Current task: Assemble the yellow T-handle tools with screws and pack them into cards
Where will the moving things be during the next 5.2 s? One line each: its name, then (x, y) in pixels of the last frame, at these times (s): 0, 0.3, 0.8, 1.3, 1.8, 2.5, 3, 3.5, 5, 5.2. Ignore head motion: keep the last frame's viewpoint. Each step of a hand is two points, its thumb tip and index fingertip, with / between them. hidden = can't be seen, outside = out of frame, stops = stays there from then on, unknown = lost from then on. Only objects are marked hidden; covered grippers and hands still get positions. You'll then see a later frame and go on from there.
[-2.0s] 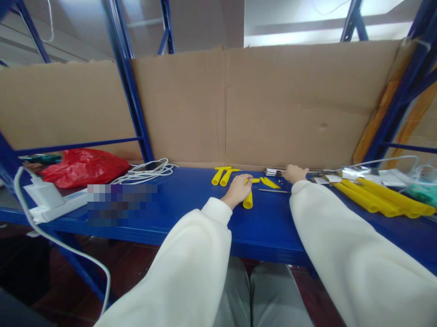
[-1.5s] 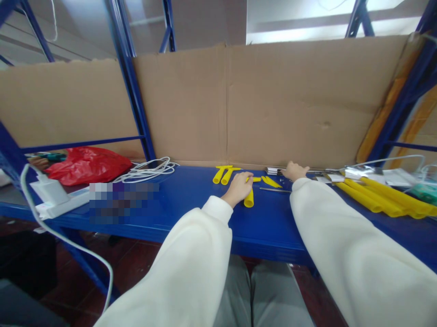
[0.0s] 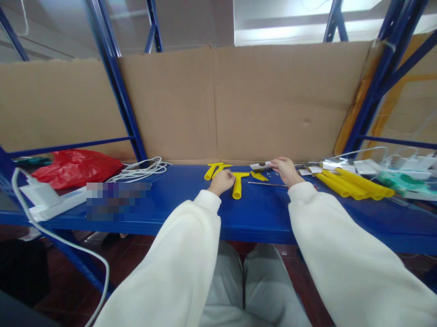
yellow T-handle scraper: (238, 184) (238, 184) (235, 182) (229, 168) (219, 168) (217, 167) (212, 166) (218, 165) (241, 177) (245, 181)
black and white packaging card: (262, 165) (262, 164) (265, 154) (260, 153) (247, 163) (244, 172) (243, 176) (240, 174) stops
left hand: (233, 177)/(234, 179) (242, 184)/(232, 188) (239, 182)/(232, 186) (230, 165)/(232, 172) (221, 164)/(222, 163) (219, 164)/(218, 162) (215, 165)/(209, 162) (227, 164)/(221, 161) (231, 164)/(233, 162) (232, 163)/(233, 161)
right hand: (269, 161)/(275, 156) (270, 159)/(278, 157) (270, 159)/(276, 157) (268, 158)/(270, 157) (257, 163)/(260, 163) (252, 169)/(256, 169) (251, 172)/(252, 172) (248, 174)/(254, 174) (245, 167)/(254, 173) (246, 167)/(255, 173)

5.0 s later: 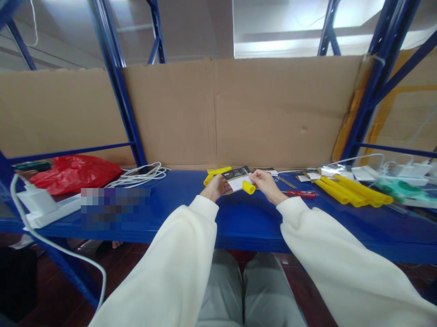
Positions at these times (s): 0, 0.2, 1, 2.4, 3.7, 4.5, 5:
yellow T-handle scraper: (240, 183) (245, 188) (255, 195) (258, 201) (342, 180) (334, 181) (345, 182)
black and white packaging card: (237, 178) (237, 178) (240, 176) (238, 182) (337, 163) (327, 166) (332, 167)
left hand: (231, 170)/(233, 168) (232, 169)/(233, 167) (227, 164)/(233, 172) (230, 178)/(230, 175) (232, 179)/(231, 177) (236, 191)/(237, 191) (215, 176)/(209, 172)
right hand: (244, 174)/(253, 179) (246, 173)/(254, 179) (251, 173)/(256, 176) (241, 192)/(238, 185) (336, 174)/(330, 174) (321, 170)/(320, 169) (294, 165)/(293, 160)

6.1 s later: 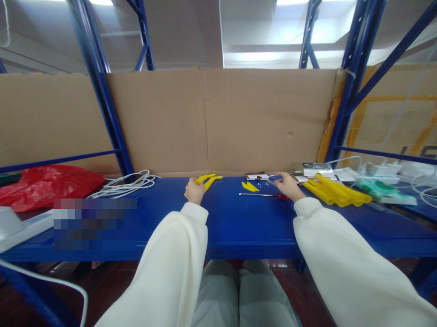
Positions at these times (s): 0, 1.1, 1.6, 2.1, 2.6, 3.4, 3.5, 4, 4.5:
yellow T-handle scraper: (203, 179) (203, 173) (218, 190) (222, 192) (215, 197) stops
metal scraper blade: (277, 186) (277, 186) (277, 186) (277, 186) (277, 186) (276, 181) (274, 180) (256, 176) (237, 187)
left hand: (201, 182)/(199, 180) (215, 176)/(206, 170) (226, 180)/(223, 180) (228, 194)/(231, 188) (223, 197)/(225, 194) (219, 198)/(223, 193) (220, 198)/(223, 193) (220, 197)/(224, 191) (224, 195)/(224, 190)
right hand: (275, 181)/(271, 176) (270, 182)/(269, 179) (271, 182)/(270, 179) (274, 184)/(282, 187) (276, 188)/(282, 187) (276, 183)/(279, 187) (276, 182)/(276, 185) (258, 183)/(259, 184) (235, 192)/(243, 190)

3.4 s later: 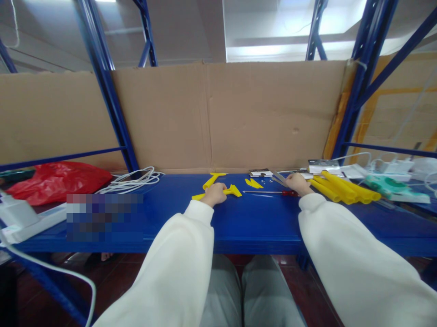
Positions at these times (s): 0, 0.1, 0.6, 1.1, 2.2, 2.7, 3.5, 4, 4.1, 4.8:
metal scraper blade: (281, 178) (278, 176) (260, 172) (241, 183) (240, 186) (247, 189) (248, 187) (243, 185) (241, 186) (237, 189)
left hand: (223, 194)/(226, 189) (224, 194)/(226, 190) (223, 193)/(227, 187) (228, 191)/(228, 187) (229, 191)/(237, 185) (235, 193)/(244, 189) (239, 191)/(246, 184) (235, 189)/(241, 183) (233, 190)/(238, 185) (231, 192)/(235, 188)
right hand: (280, 179)/(283, 183) (280, 179)/(280, 182) (262, 179)/(263, 181) (239, 189)/(247, 186) (242, 193)/(247, 192) (242, 182)/(245, 184) (242, 178)/(247, 182) (243, 180)/(244, 184) (243, 184)/(245, 187) (273, 184)/(271, 185)

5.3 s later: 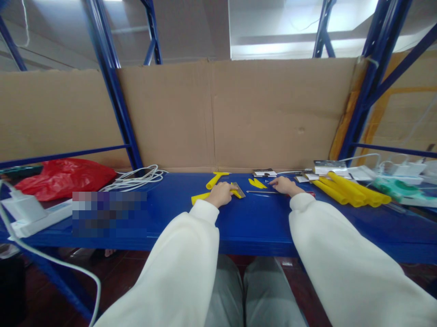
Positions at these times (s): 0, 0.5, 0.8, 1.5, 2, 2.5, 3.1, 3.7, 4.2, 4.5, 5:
metal scraper blade: (238, 190) (238, 192) (238, 192) (240, 194) (242, 193) (243, 198) hidden hidden hidden hidden hidden
small yellow clamp plate: (260, 183) (260, 183) (260, 182) (261, 179) (255, 176) (245, 190) (242, 193) (241, 194) (237, 191) stops
right hand: (274, 185)/(267, 184) (262, 187)/(261, 188) (264, 187)/(262, 188) (267, 180)/(265, 180) (254, 170)/(255, 174) (243, 185)/(241, 183) (241, 187)/(239, 182) (239, 188)/(238, 184) (243, 187)/(241, 186) stops

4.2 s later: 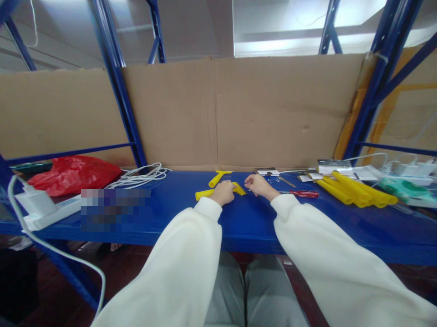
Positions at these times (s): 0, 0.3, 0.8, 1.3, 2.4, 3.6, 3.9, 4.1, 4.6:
small yellow clamp plate: (239, 189) (239, 189) (238, 187) (239, 189) (245, 195) (251, 186) (251, 188) stops
left hand: (231, 191)/(236, 188) (229, 191)/(234, 190) (228, 188)/(232, 188) (234, 190)/(234, 188) (239, 198)/(238, 196) (241, 188)/(244, 190) (242, 190)/(245, 192) stops
right hand: (245, 185)/(243, 184) (246, 185)/(244, 184) (247, 184)/(245, 183) (274, 180)/(270, 182) (263, 184)/(262, 185) (250, 176)/(251, 178) (251, 179)/(251, 181) stops

